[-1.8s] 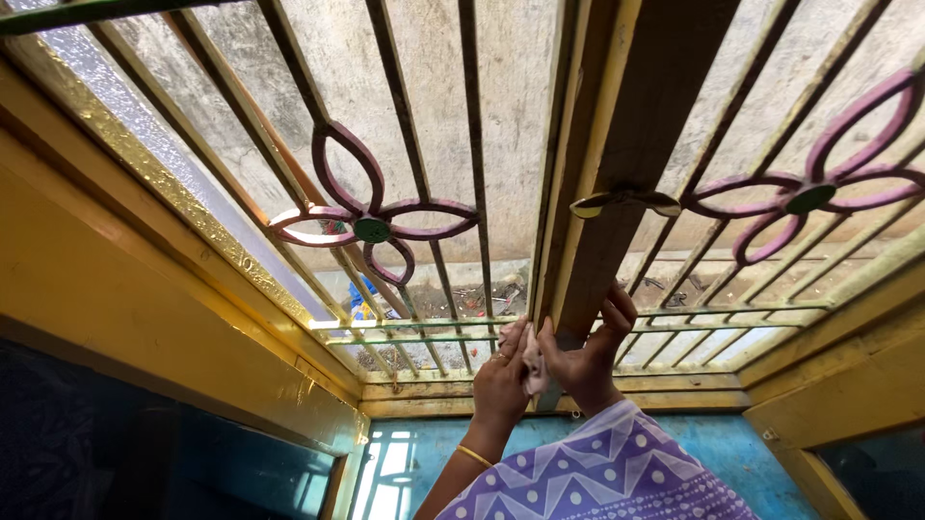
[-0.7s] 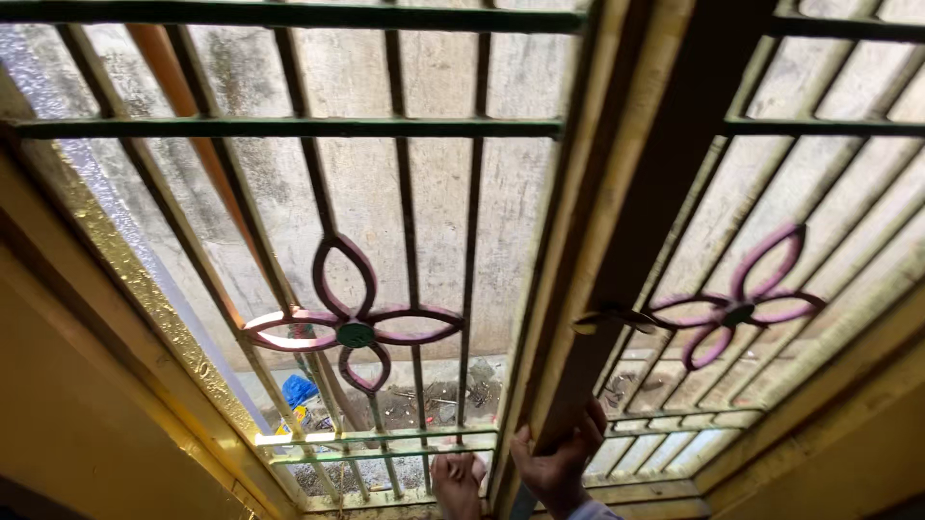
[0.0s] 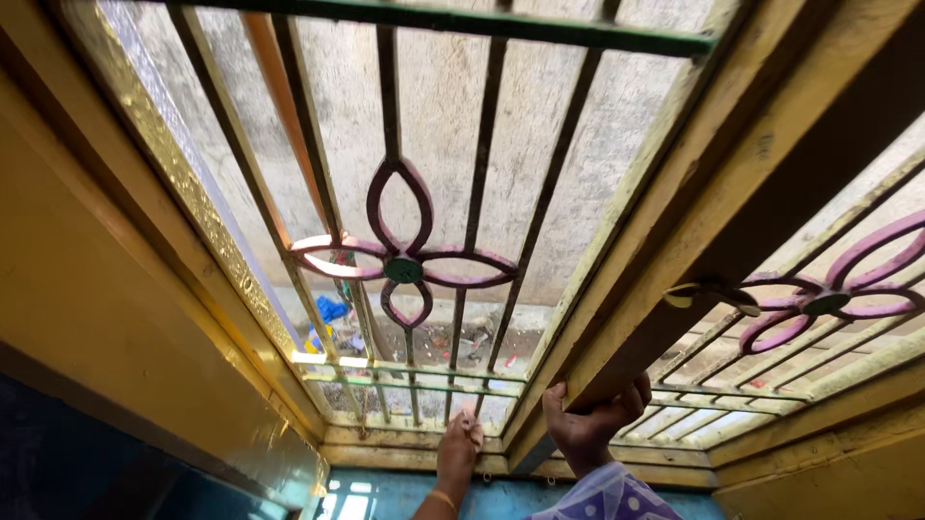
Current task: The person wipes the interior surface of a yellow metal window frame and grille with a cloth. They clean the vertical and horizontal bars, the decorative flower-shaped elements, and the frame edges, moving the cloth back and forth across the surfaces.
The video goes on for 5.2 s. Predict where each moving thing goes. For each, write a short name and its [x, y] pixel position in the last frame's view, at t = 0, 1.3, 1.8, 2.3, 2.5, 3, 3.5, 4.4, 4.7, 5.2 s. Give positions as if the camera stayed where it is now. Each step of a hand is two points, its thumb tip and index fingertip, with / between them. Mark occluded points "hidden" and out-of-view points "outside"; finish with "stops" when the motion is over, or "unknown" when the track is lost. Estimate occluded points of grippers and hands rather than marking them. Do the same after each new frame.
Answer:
pink cleaning cloth: [471, 429] [428, 459] [431, 419] [426, 439] [365, 496] [377, 433] [383, 432] [368, 417] [342, 446] [270, 368]
left hand: [474, 423]/[474, 413] [420, 441]/[410, 429] [437, 419]/[424, 407] [420, 431]/[417, 421] [377, 465]/[369, 448] [388, 425]/[383, 420] [387, 423]/[395, 421] [358, 400]/[366, 399] [359, 425]/[362, 427] [314, 389]/[306, 387]
right hand: [562, 383]/[618, 374] [577, 413]/[637, 399] [579, 451]/[610, 435] [573, 454]/[599, 443] [571, 460]/[597, 444] [585, 453]/[599, 435] [603, 440]/[610, 423] [612, 439]/[604, 420] [611, 445]/[604, 429] [610, 421]/[610, 416]

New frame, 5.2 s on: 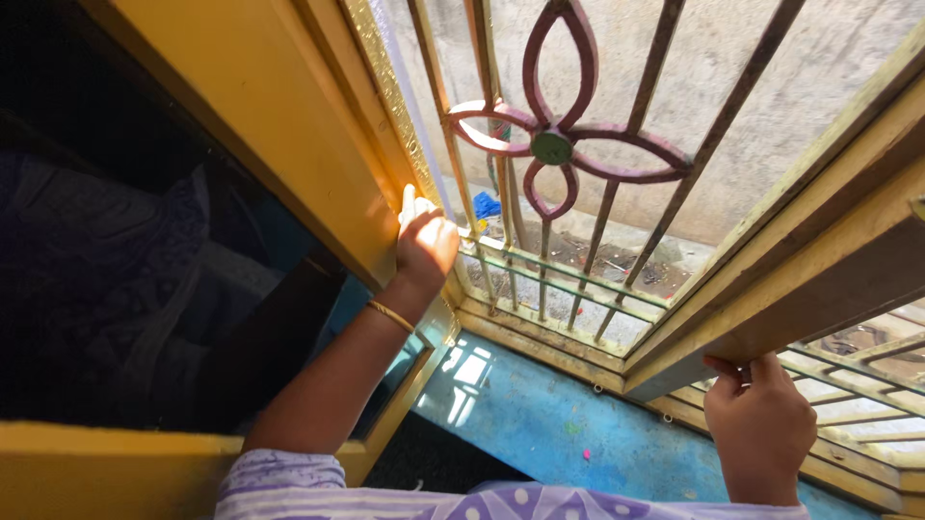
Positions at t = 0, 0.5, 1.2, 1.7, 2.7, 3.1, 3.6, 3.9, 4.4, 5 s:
pink cleaning cloth: [416, 211] [380, 196] [392, 212] [379, 228] [426, 381] [435, 358] [401, 385] [392, 396] [398, 389] [383, 391]
left hand: [445, 241]/[439, 238] [411, 244]/[389, 225] [390, 264]/[385, 239] [389, 273]/[377, 245] [419, 414]/[431, 394] [437, 378]/[445, 370] [396, 421]/[407, 388] [393, 417]/[396, 385] [410, 408]/[413, 384] [377, 403]/[389, 375]
right hand: [724, 365]/[725, 362] [571, 424]/[576, 419] [491, 369]/[480, 338] [495, 358]/[485, 329] [534, 345]/[522, 328] [533, 358]/[521, 343] [512, 360]/[500, 350] [517, 353]/[505, 343] [519, 358]/[505, 349] [479, 390]/[459, 380]

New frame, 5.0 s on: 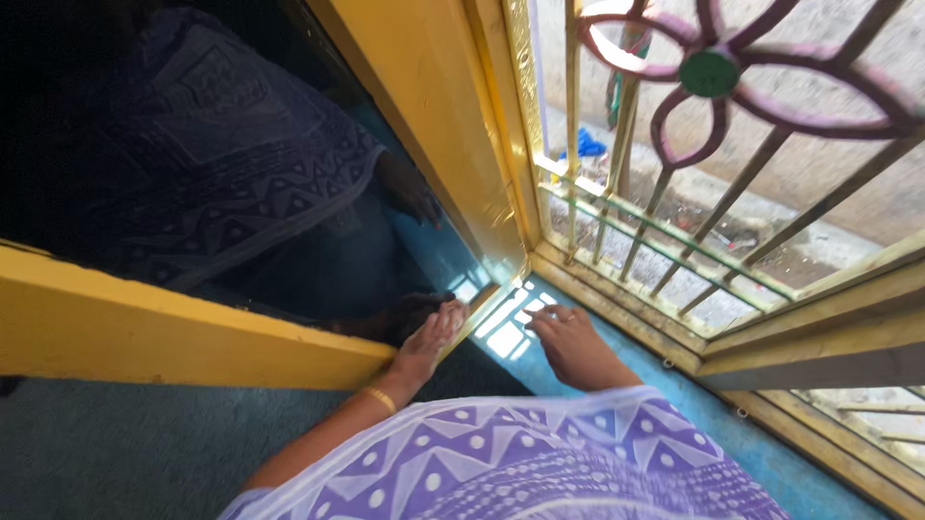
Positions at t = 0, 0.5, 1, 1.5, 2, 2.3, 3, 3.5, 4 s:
pink cleaning cloth: [452, 316] [461, 291] [482, 276] [464, 230] [449, 153] [220, 149] [371, 286] [393, 273] [394, 269]
left hand: [445, 326]/[460, 302] [451, 319]/[473, 289] [476, 298]/[490, 268] [457, 248]/[461, 219] [455, 180]/[441, 136] [289, 158]/[221, 148] [373, 293]/[351, 265] [384, 289]/[385, 255] [388, 292]/[390, 261]
right hand: [550, 340]/[531, 325] [556, 334]/[538, 317] [567, 334]/[554, 315] [583, 339]/[570, 322] [595, 341]/[582, 323] [613, 338]/[599, 319] [600, 345]/[590, 320] [551, 340]/[538, 325] [535, 342]/[524, 326]

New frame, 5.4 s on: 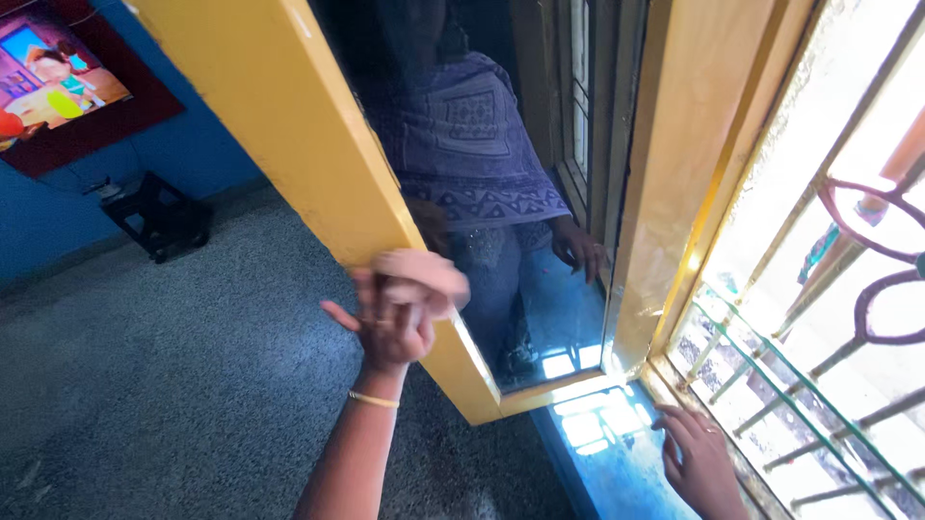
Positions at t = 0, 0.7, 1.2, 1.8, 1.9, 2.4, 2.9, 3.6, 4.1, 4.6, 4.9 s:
pink cleaning cloth: [421, 282] [506, 396] [568, 383] [544, 385] [504, 407] [621, 343] [599, 347] [653, 382] [708, 439] outside outside
left hand: [431, 324]/[423, 297] [501, 405]/[520, 393] [572, 406]/[579, 384] [547, 389]/[545, 385] [531, 404]/[529, 402] [642, 368]/[643, 352] [612, 367]/[603, 339] [669, 398]/[657, 386] [715, 464]/[709, 445] outside outside
right hand: [666, 444]/[656, 430] [670, 445]/[658, 429] [701, 450]/[688, 433] [729, 446]/[716, 432] [751, 452]/[740, 437] outside outside [905, 513]/outside outside outside outside

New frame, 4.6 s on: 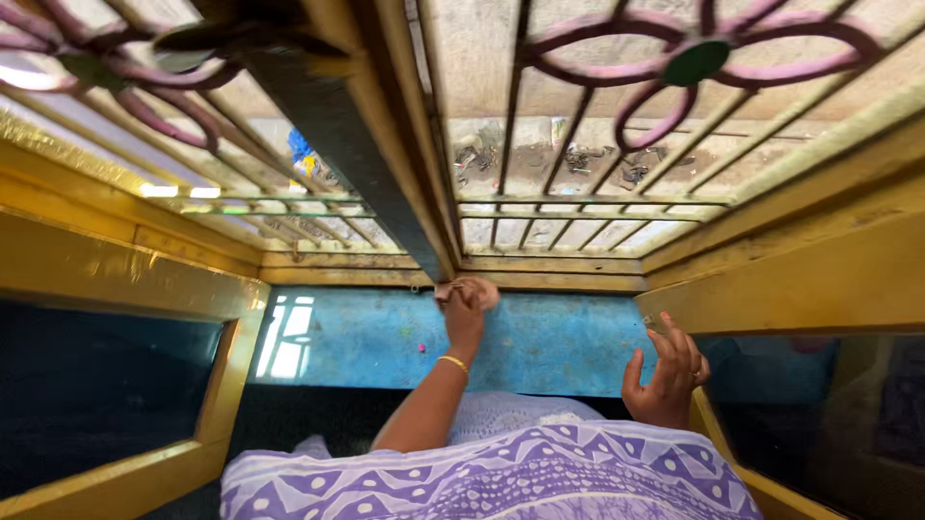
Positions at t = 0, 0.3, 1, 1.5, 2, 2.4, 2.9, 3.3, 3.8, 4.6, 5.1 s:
pink cleaning cloth: [468, 293] [552, 268] [620, 259] [506, 266] [457, 224] [466, 260] [461, 178] [412, 110] [461, 238] [764, 193] outside
left hand: [472, 291]/[469, 290] [555, 287]/[555, 282] [629, 278]/[629, 275] [512, 271]/[508, 267] [453, 236]/[449, 219] [467, 276]/[463, 251] [444, 182]/[429, 160] [401, 178]/[430, 143] [457, 269]/[467, 232] [715, 226]/[741, 187] [863, 239]/[896, 196]
right hand: [637, 353]/[650, 333] [660, 368]/[668, 350] [697, 384]/[707, 368] [685, 377]/[691, 364] [664, 365]/[668, 357] [678, 387]/[681, 380] [690, 371]/[694, 363] [679, 356]/[680, 348] [673, 346]/[673, 337] [855, 445]/[856, 446] outside

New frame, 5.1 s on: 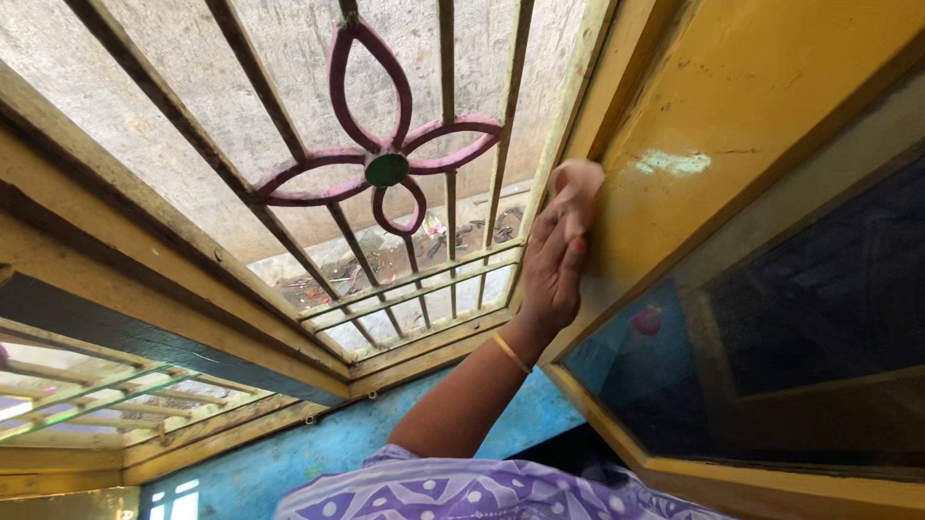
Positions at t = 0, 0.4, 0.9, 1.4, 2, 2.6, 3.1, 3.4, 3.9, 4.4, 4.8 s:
pink cleaning cloth: [575, 192] [594, 203] [659, 191] [622, 133] outside outside outside [900, 293] [723, 345] [669, 389] [633, 410]
yellow-framed glass window shutter: [788, 303] [788, 303] [924, 228] outside [872, 102] [800, 76] [829, 51] [754, 94] [671, 141] [674, 176] [674, 176]
left hand: [563, 253]/[567, 222] [596, 272]/[602, 248] [654, 252]/[663, 237] [640, 195]/[651, 150] [894, 76]/outside [875, 278]/[917, 277] [897, 381]/outside [808, 364]/[857, 358] [683, 391]/[716, 380] [634, 399]/[663, 395] [607, 425]/[630, 421]

